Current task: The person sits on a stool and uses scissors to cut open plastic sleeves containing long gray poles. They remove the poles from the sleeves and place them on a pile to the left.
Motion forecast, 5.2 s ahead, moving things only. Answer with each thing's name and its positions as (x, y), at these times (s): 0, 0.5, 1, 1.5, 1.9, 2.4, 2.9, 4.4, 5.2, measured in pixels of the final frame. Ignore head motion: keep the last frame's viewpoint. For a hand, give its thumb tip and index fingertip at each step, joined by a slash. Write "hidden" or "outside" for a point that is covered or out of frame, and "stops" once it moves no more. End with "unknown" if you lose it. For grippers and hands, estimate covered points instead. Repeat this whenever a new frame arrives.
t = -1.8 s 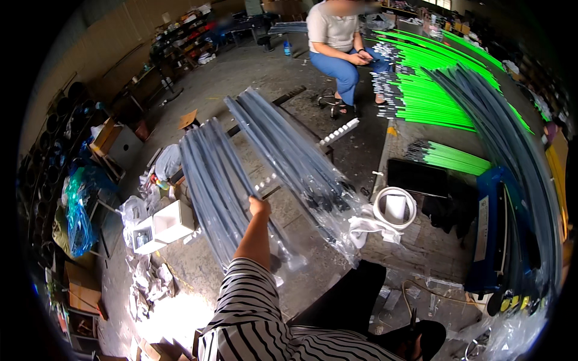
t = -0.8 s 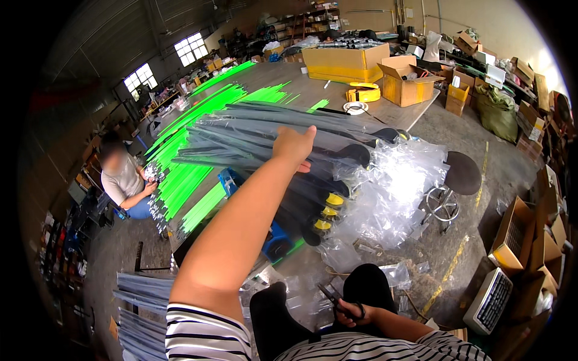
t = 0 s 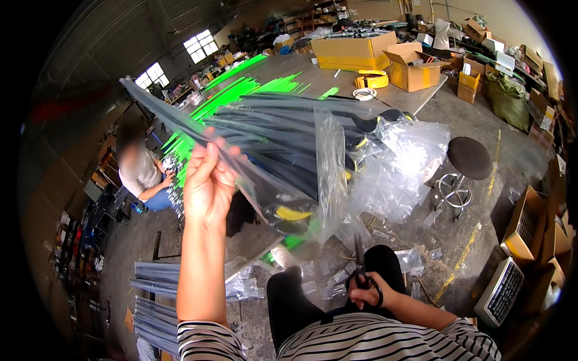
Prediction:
black scissors: (361, 273) (346, 231) (341, 224) (368, 217) (327, 283) (312, 271) (313, 271) (315, 269) (317, 264)
gray pole in clear plastic sleeve: (213, 149) (184, 288) (188, 306) (182, 292) (185, 286) (195, 297) (199, 297) (200, 304) (193, 305)
left hand: (209, 147)/(210, 133) (202, 282)/(185, 279) (201, 303)/(185, 304) (183, 296)/(172, 291) (183, 290)/(173, 290) (200, 301)/(186, 298) (197, 302)/(186, 299) (199, 308)/(187, 304) (198, 308)/(187, 304)
right hand: (351, 293)/(358, 296) (305, 265)/(327, 219) (299, 244)/(308, 233) (363, 226)/(352, 233) (317, 299)/(330, 286) (300, 285)/(310, 271) (300, 287)/(313, 274) (301, 284)/(323, 277) (311, 275)/(322, 276)

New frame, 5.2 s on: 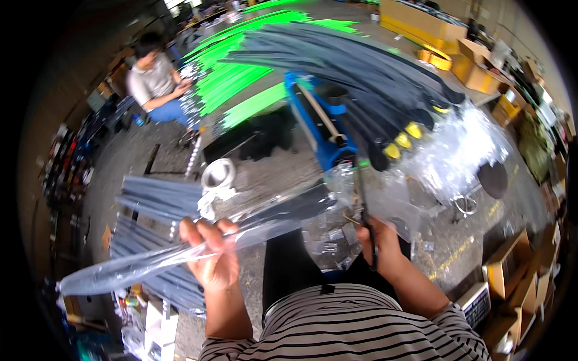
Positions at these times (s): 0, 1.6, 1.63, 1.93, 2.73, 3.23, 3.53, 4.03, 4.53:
black scissors: (366, 219) (354, 246) (355, 245) (359, 247) (368, 247) (379, 251) (384, 239) (358, 230) (362, 232)
gray pole in clear plastic sleeve: hidden hidden hidden hidden (386, 38) (333, 53) (227, 161) (208, 215) (217, 217)
left hand: (216, 250)/(197, 241) (190, 172)/(188, 167) (196, 160)/(194, 154) (408, 90)/(404, 81) (406, 39)/(400, 42) (352, 65)/(342, 49) (241, 162)/(232, 148) (224, 210)/(210, 209) (228, 216)/(217, 211)
right hand: (358, 231)/(364, 234) (357, 240)/(352, 261) (357, 240)/(351, 261) (363, 242)/(355, 262) (369, 244)/(364, 264) (372, 258)/(371, 263) (373, 261)/(377, 242) (344, 249)/(351, 238) (349, 251)/(361, 247)

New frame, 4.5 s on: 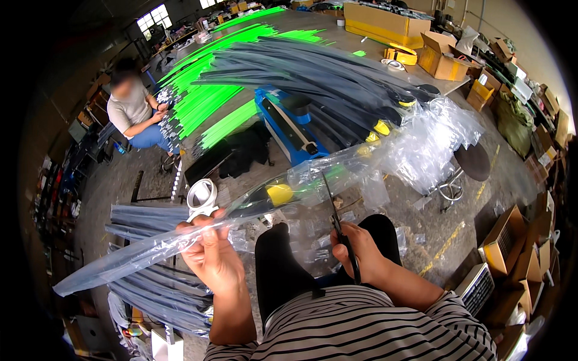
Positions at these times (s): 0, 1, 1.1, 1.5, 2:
black scissors: (340, 230) (341, 226) (340, 227) (340, 227) (343, 254)
gray pole in clear plastic sleeve: (201, 233) (202, 237) (202, 237) (202, 240) (136, 252)
left hand: (210, 231)/(200, 228) (214, 237)/(201, 232) (214, 236)/(200, 232) (216, 238)/(202, 232) (173, 241)/(170, 237)
right hand: (329, 250)/(342, 246) (328, 245)/(347, 243) (326, 245)/(347, 244) (327, 243)/(345, 243) (351, 266)/(343, 263)

